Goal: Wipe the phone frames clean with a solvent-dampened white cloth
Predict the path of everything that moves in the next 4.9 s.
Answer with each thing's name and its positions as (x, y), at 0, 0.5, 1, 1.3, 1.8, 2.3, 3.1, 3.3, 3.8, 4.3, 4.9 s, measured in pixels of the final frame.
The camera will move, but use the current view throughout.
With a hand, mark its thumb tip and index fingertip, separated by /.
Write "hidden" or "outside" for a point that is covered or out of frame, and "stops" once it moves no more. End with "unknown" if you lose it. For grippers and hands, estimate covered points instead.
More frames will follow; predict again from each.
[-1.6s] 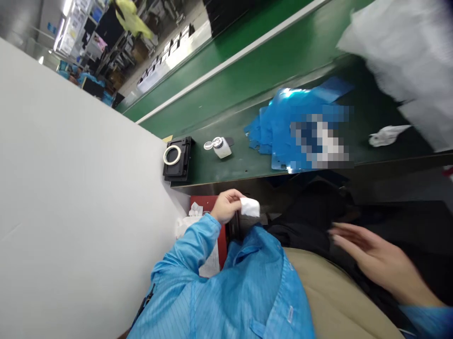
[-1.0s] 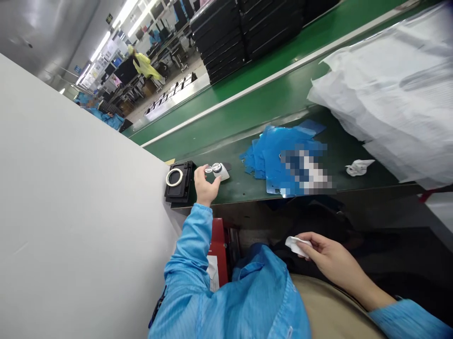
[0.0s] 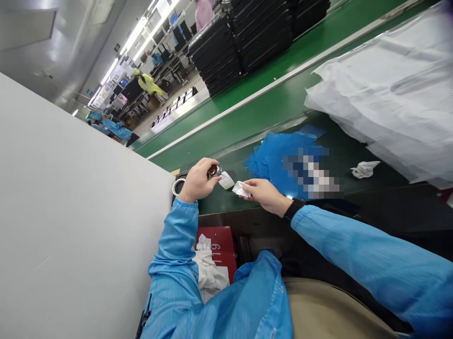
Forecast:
folded white cloth: (241, 189) (252, 188) (265, 195) (264, 195) (239, 183) (250, 191) (261, 196) (261, 195) (258, 192) (251, 189) (264, 187)
metal bottle pump cap with tube: (214, 170) (225, 171) (221, 174) (219, 172) (226, 179) (230, 179) (219, 175) (222, 173) (208, 168) (237, 178) (216, 166)
left hand: (218, 177)/(220, 167) (226, 177)/(229, 166) (222, 180)/(224, 173) (219, 178)/(222, 170) (227, 185)/(231, 175) (229, 185)/(234, 175) (221, 180)/(223, 172) (223, 179)/(225, 173) (212, 174)/(213, 165) (243, 186)/(247, 175) (220, 172)/(221, 165)
right hand: (239, 187)/(238, 188) (252, 189)/(249, 187) (264, 194)/(262, 192) (265, 195)/(260, 192) (238, 185)/(236, 183) (249, 190)/(247, 189) (260, 194)/(258, 193) (261, 194)/(258, 192) (256, 192)/(254, 190) (250, 187)/(248, 185) (264, 185)/(261, 183)

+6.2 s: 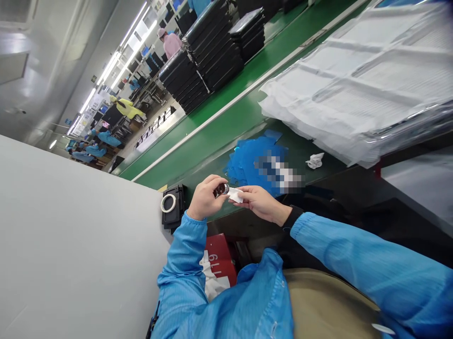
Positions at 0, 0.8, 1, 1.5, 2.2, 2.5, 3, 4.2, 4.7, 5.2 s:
folded white cloth: (236, 195) (243, 196) (243, 196) (242, 197) (230, 197) (237, 198) (258, 203) (307, 191) (284, 165) (289, 165)
metal bottle pump cap with tube: (222, 189) (208, 185) (207, 185) (208, 185) (216, 189) (223, 190) (200, 183) (208, 185) stops
left hand: (226, 195)/(229, 184) (211, 191)/(212, 184) (211, 190)/(211, 184) (209, 190)/(211, 183) (219, 195)/(222, 183) (225, 197)/(228, 185) (205, 187)/(204, 178) (256, 189)/(255, 182) (275, 176)/(277, 168) (278, 177)/(281, 168)
right hand: (235, 195)/(230, 192) (245, 196)/(240, 192) (244, 197)/(239, 193) (243, 199)/(238, 194) (231, 197)/(227, 195) (235, 197)/(232, 195) (254, 201)/(257, 205) (307, 187)/(302, 187) (289, 161)/(284, 164) (297, 170)/(288, 169)

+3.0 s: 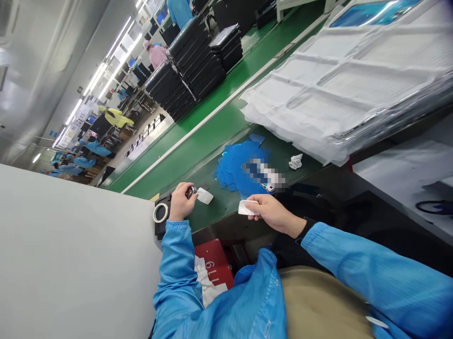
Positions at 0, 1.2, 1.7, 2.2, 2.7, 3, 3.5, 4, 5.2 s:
folded white cloth: (247, 207) (291, 191) (269, 168) (274, 168) (286, 173) (289, 176) (282, 184) (275, 189) (279, 197)
left hand: (195, 194)/(195, 186) (245, 193)/(243, 186) (262, 179)/(263, 171) (265, 180)/(267, 171) (265, 180)/(268, 170) (266, 180)/(268, 170) (266, 180)/(268, 170) (265, 179)/(267, 170) (242, 155)/(241, 155)
right hand: (242, 205)/(246, 209) (290, 188)/(287, 188) (272, 164)/(269, 167) (281, 171)/(273, 171) (297, 181)/(284, 179) (294, 186)/(283, 180) (287, 194)/(277, 185) (277, 198)/(269, 193) (281, 194)/(276, 192)

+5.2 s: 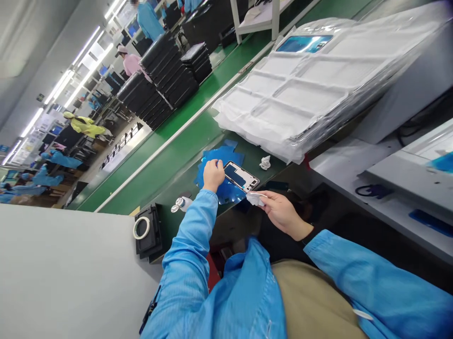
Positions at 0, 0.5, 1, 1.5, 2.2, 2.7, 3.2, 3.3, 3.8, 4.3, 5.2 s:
folded white cloth: (255, 199) (259, 199) (266, 207) (270, 209) (300, 219) (348, 237) (364, 247) (349, 241) (293, 217) (265, 193) (276, 195)
blue protective film piece: hidden hidden hidden (226, 198) (245, 232) hidden hidden hidden hidden hidden hidden
left hand: (219, 162)/(219, 162) (233, 163)/(224, 161) (212, 169)/(225, 169) (223, 194)/(214, 191) (243, 227)/(239, 232) unknown
right hand: (256, 196)/(252, 195) (259, 195)/(256, 193) (269, 203)/(265, 202) (273, 206)/(269, 205) (303, 215)/(302, 213) (355, 234)/(353, 232) (368, 245)/(366, 239) (353, 240)/(351, 233) (295, 213)/(293, 211) (266, 188)/(264, 187) (273, 188)/(270, 188)

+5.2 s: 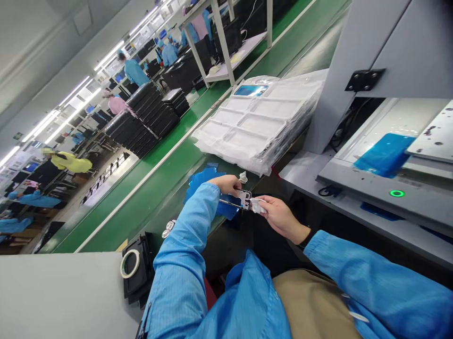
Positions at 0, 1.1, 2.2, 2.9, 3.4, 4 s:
folded white cloth: (258, 206) (272, 210) (295, 204) (302, 223) (301, 243) (312, 241)
phone frame: (234, 197) (276, 254) (280, 236) (285, 224) (282, 216) (274, 216)
left hand: (236, 197)/(238, 194) (272, 242)/(274, 233) (281, 221)/(274, 213) (284, 207)/(275, 202) (279, 201)/(271, 196) (272, 200)/(265, 196)
right hand: (254, 200)/(252, 201) (277, 213)/(264, 211) (316, 219)/(295, 204) (315, 241)/(302, 224) (318, 257)/(294, 240) (320, 236)/(310, 234)

